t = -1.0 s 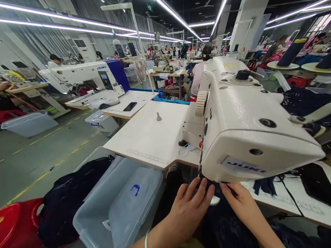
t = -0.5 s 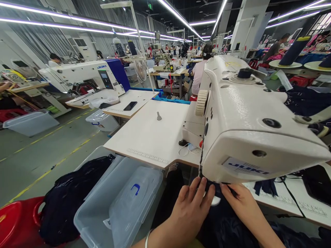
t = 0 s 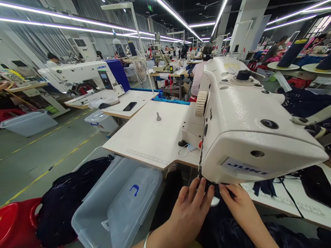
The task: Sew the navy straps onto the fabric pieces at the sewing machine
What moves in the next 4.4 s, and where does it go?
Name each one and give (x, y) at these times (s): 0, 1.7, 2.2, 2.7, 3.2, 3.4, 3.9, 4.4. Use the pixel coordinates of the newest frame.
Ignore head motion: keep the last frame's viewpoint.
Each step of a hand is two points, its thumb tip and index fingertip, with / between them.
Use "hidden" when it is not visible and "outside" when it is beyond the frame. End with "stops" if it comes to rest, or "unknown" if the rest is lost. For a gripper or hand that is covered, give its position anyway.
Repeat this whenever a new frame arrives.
navy patterned fabric piece: (225, 226) (229, 209) (203, 209) (219, 223) (218, 221) (219, 220) (220, 217) (222, 223)
left hand: (206, 200)/(212, 187) (217, 206)/(211, 189) (167, 179)/(174, 173) (204, 214)/(213, 193) (206, 208)/(211, 186) (204, 207)/(211, 187) (191, 199)/(210, 187) (198, 201)/(214, 189)
right hand: (220, 185)/(216, 190) (249, 211)/(253, 218) (214, 184)/(215, 190) (222, 181)/(222, 183) (219, 180)/(220, 185) (219, 179)/(218, 183) (262, 170)/(260, 172) (280, 172)/(279, 174)

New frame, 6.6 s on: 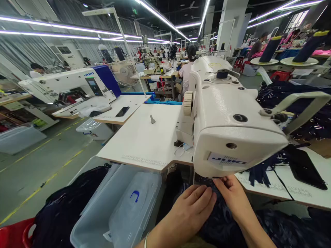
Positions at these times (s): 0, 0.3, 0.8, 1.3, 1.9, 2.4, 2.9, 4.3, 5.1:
navy patterned fabric piece: (220, 220) (221, 219) (224, 216) (224, 214) (228, 214) (229, 213) (227, 213) (226, 213) (205, 198)
left hand: (207, 207)/(216, 197) (210, 206)/(217, 195) (213, 205)/(217, 192) (214, 207)/(216, 191) (216, 201)/(215, 185) (217, 199)/(215, 184) (217, 198)/(211, 185) (218, 198)/(215, 184) (176, 198)/(165, 205)
right hand: (214, 176)/(214, 175) (214, 176)/(214, 173) (214, 175)/(211, 172) (213, 174)/(208, 172) (209, 165)/(208, 159) (211, 161)/(210, 156) (208, 167)/(206, 163) (212, 169)/(207, 168) (209, 164)/(202, 159)

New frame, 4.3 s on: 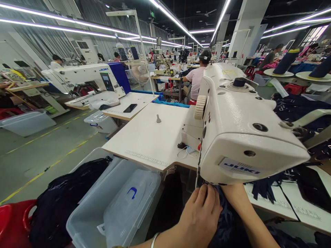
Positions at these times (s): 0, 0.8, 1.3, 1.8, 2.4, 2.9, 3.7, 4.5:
navy patterned fabric piece: (228, 222) (206, 203) (191, 206) (212, 231) outside outside (228, 245) outside
navy strap: hidden hidden (244, 185) (259, 213) (229, 225) (234, 238) (231, 210) (242, 231)
left hand: (221, 205)/(218, 190) (177, 199)/(165, 205) (149, 179)/(144, 180) (180, 195)/(180, 195) (213, 220)/(216, 222) (219, 230)/(223, 240) (222, 222)/(215, 217) (221, 225)/(224, 223)
right hand: (216, 175)/(210, 174) (214, 170)/(207, 164) (267, 179)/(264, 178) (272, 209)/(266, 215) (223, 226)/(223, 231) (228, 217)/(226, 228) (242, 216)/(238, 213) (229, 223)/(233, 231)

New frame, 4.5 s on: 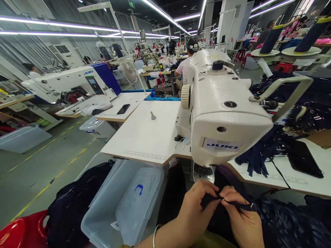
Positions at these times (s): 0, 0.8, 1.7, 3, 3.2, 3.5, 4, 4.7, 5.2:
navy patterned fabric piece: (217, 220) (220, 221) (218, 220) (212, 207) (214, 206) (216, 206) (223, 205) (223, 202) (214, 205)
navy strap: (234, 203) (219, 191) (233, 201) (210, 172) (212, 172) (213, 170) hidden hidden hidden
left hand: (216, 202)/(217, 199) (221, 200)/(219, 197) (215, 198)/(216, 193) (204, 199)/(212, 189) (202, 196)/(211, 189) (203, 192)/(211, 185) (210, 186)/(208, 173) stops
right hand: (223, 199)/(227, 204) (220, 181)/(219, 190) (223, 199)/(225, 204) (208, 174)/(211, 171) (212, 169)/(212, 167) (213, 164)/(212, 166) (210, 159)/(206, 155) (210, 159)/(207, 160) (216, 162)/(213, 159)

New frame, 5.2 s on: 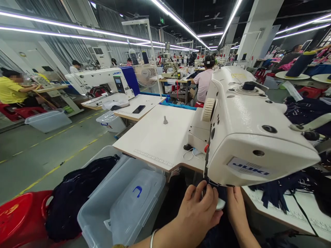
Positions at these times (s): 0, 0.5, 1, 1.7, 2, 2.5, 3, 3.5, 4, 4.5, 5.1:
navy patterned fabric piece: (222, 231) (232, 226) (224, 236) (224, 237) (221, 241) (216, 232) (221, 226) (224, 228) (228, 226) (227, 223) (228, 220)
left hand: (219, 207)/(217, 191) (221, 205)/(222, 192) (164, 192)/(168, 197) (205, 224)/(208, 225) (210, 226)/(209, 225) (220, 245)/(212, 210) (218, 207)/(210, 189) (214, 207)/(223, 204) (213, 202)/(220, 193) (213, 202)/(219, 191) (212, 201)/(219, 191)

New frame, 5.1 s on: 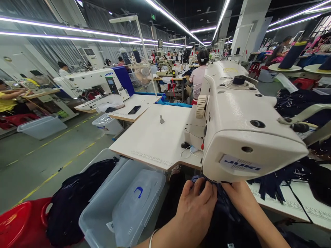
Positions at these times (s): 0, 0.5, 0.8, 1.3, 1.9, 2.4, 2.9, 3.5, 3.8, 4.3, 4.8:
navy patterned fabric piece: (225, 215) (224, 207) (225, 208) (223, 212) (226, 216) (227, 215) (223, 207) (235, 214) (217, 215) (220, 219) (223, 228)
navy strap: hidden hidden hidden hidden hidden hidden hidden hidden hidden (277, 185) (248, 204)
left hand: (209, 198)/(215, 187) (232, 225)/(215, 186) (232, 222)/(217, 188) (215, 211)/(218, 192) (215, 211)/(215, 190) (214, 209)/(215, 189) (212, 207)/(211, 188) (211, 206)/(216, 188) outside/(253, 222) (213, 191)/(209, 202) (222, 206)/(221, 196)
right hand: (220, 178)/(214, 176) (219, 177)/(215, 176) (220, 176)/(216, 177) (221, 181)/(220, 181) (221, 178)/(218, 183) (221, 177)/(220, 186) (234, 176)/(232, 173) (268, 209)/(249, 196) outside (272, 176)/(278, 180) (251, 188)/(237, 188)

